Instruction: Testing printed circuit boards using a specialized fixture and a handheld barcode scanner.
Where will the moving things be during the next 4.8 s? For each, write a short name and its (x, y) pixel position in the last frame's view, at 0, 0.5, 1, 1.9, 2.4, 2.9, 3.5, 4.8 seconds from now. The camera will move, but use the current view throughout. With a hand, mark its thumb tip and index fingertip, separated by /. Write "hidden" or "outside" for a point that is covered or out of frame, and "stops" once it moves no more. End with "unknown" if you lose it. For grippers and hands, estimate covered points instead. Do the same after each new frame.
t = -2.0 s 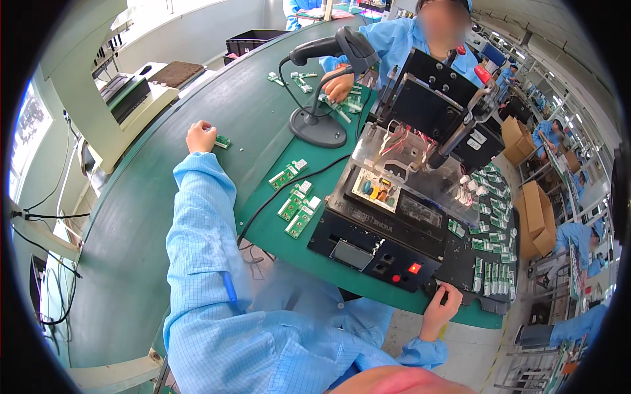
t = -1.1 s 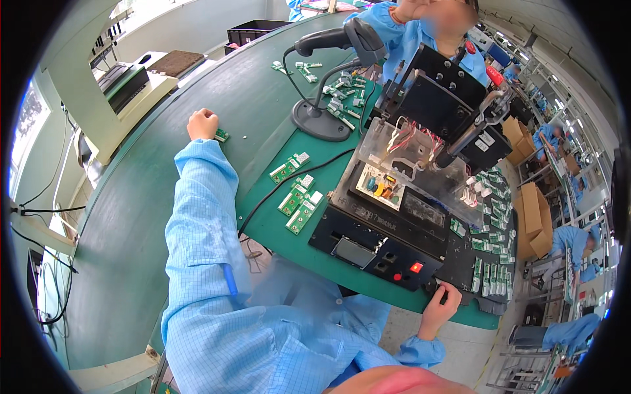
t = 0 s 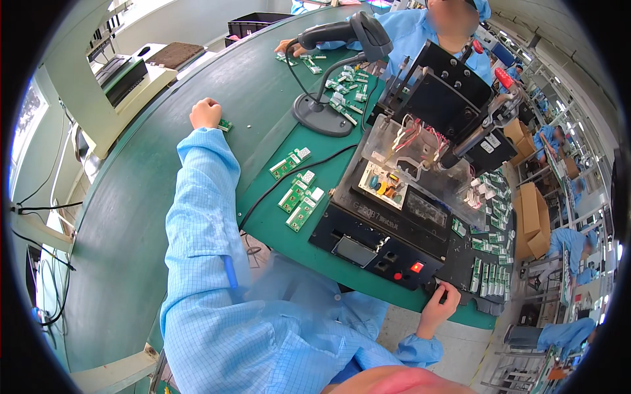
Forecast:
green circuit board with digital display: hidden hidden hidden (342, 102) (342, 102) (347, 98) (334, 20) outside
left hand: (212, 106)/(216, 105) (223, 96)/(222, 98) (336, 115)/(342, 105) (325, 112)/(338, 88) (322, 118)/(309, 89) (326, 116)/(305, 88) (312, 31)/(299, 9) outside

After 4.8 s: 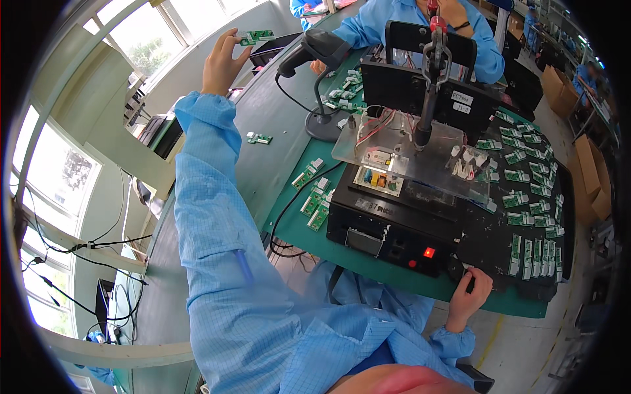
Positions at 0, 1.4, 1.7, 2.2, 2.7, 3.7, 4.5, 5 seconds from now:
green circuit board with digital display: (255, 37) (267, 30) (269, 30) (272, 43) (270, 118) (289, 157) (436, 196) (436, 189)
left hand: (251, 45)/(238, 40) (258, 44)/(239, 40) (260, 46)/(240, 42) (258, 57)/(243, 49) (264, 128)/(253, 119) (279, 166)/(278, 161) (423, 206)/(428, 192) (424, 216)/(424, 192)

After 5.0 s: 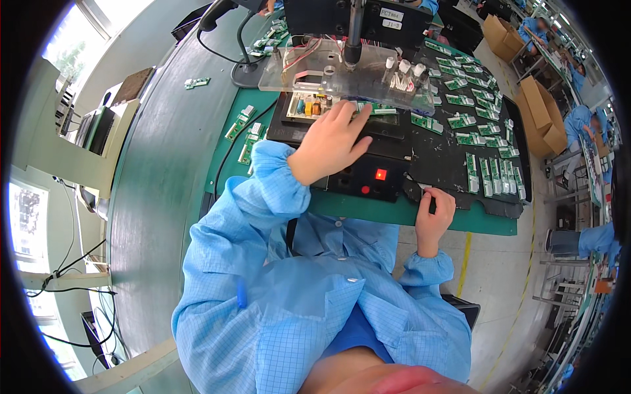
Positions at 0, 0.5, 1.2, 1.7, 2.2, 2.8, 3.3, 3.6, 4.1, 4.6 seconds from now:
clear acrylic press plate: (347, 74) (347, 74) (347, 74) (347, 74) (348, 75) (340, 111) (349, 108) stops
left hand: (369, 141)/(364, 117) (368, 123)/(363, 113) (382, 140)/(376, 109) (375, 157)/(376, 137) (326, 169)/(332, 162) (344, 99)/(360, 85) (360, 90)/(385, 82) (361, 89)/(383, 85) (364, 92)/(381, 91) (365, 94)/(378, 93)
right hand: (429, 193)/(428, 190) (429, 193)/(429, 189) (430, 191)/(430, 189) (456, 165)/(455, 158) outside (361, 45)/(352, 23) (407, 105)/(403, 82) (401, 106)/(396, 84) (396, 97)/(399, 93) (396, 94)/(399, 94)

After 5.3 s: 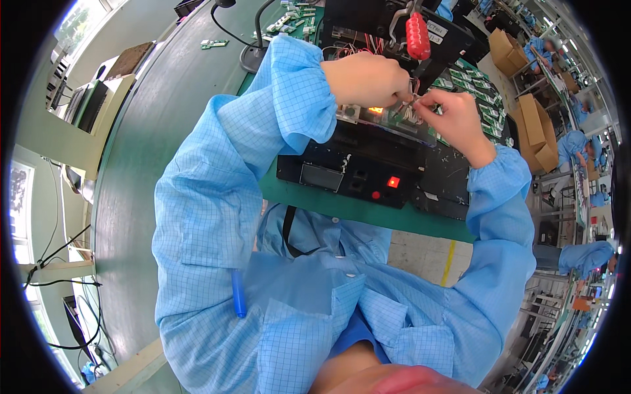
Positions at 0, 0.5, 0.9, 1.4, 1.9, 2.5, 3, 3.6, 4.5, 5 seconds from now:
left hand: (390, 100)/(403, 99) (390, 100)/(403, 99) (390, 99)/(402, 99) (394, 99)/(407, 100) (394, 94)/(409, 97) (392, 100)/(404, 98) (392, 100)/(403, 99) (391, 100)/(406, 100) (427, 153)/(437, 122) (423, 154)/(430, 123)
right hand: (418, 107)/(423, 105) (417, 107)/(424, 106) (419, 107)/(425, 106) (419, 108)/(422, 102) (432, 106)/(432, 99) (418, 105)/(423, 104) (417, 105)/(422, 105) (416, 108)/(423, 106) (410, 102)/(410, 91) (409, 100)/(410, 91)

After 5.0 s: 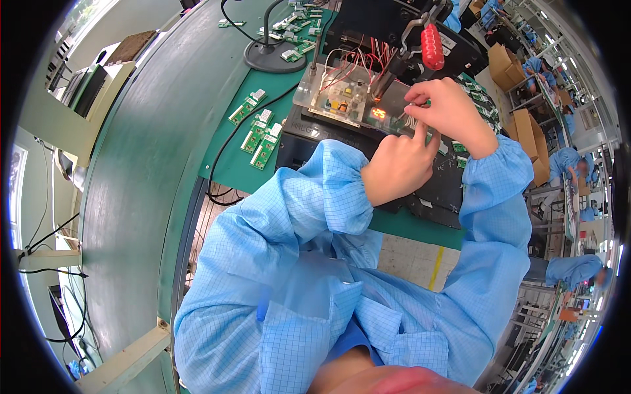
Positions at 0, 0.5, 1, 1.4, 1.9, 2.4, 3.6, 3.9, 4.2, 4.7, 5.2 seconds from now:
left hand: (421, 161)/(430, 132) (420, 162)/(430, 136) (419, 165)/(427, 142) (419, 165)/(425, 146) (419, 165)/(424, 147) (419, 165)/(425, 147) (424, 171)/(435, 145) (423, 170)/(433, 144) (421, 170)/(431, 144) (420, 172)/(429, 145) (376, 198)/(383, 184)
right hand: (411, 108)/(413, 99) (410, 109)/(411, 102) (412, 110)/(413, 103) (412, 109)/(412, 102) (411, 110)/(412, 104) (410, 109)/(410, 104) (416, 103)/(417, 101) (416, 104)/(417, 101) (415, 104)/(416, 102) (415, 103)/(415, 101) (433, 75)/(437, 54)

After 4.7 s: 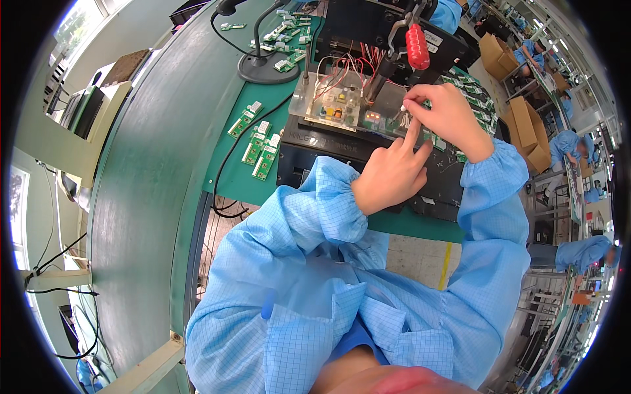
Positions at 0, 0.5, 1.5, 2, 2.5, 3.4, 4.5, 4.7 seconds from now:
green circuit board with digital display: (384, 121) (384, 121) (384, 121) (392, 128) (386, 138) (200, 149) stops
green circuit board with digital display: hidden (436, 141) (436, 141) (436, 141) (436, 141) (437, 165) (369, 120) (371, 120)
clear acrylic press plate: (362, 106) (362, 106) (374, 98) (374, 86) stops
left hand: (419, 170)/(426, 143) (377, 200)/(383, 185) (348, 182)/(353, 176) (372, 130)/(372, 110) (354, 142)/(359, 128) (189, 161)/(184, 160) (199, 159)/(191, 150) (206, 140)/(201, 128)
right hand: (408, 103)/(408, 101) (421, 73)/(423, 52) outside outside (490, 119)/(482, 123) (439, 166)/(433, 151) (372, 120)/(372, 109) (373, 119)/(373, 109)

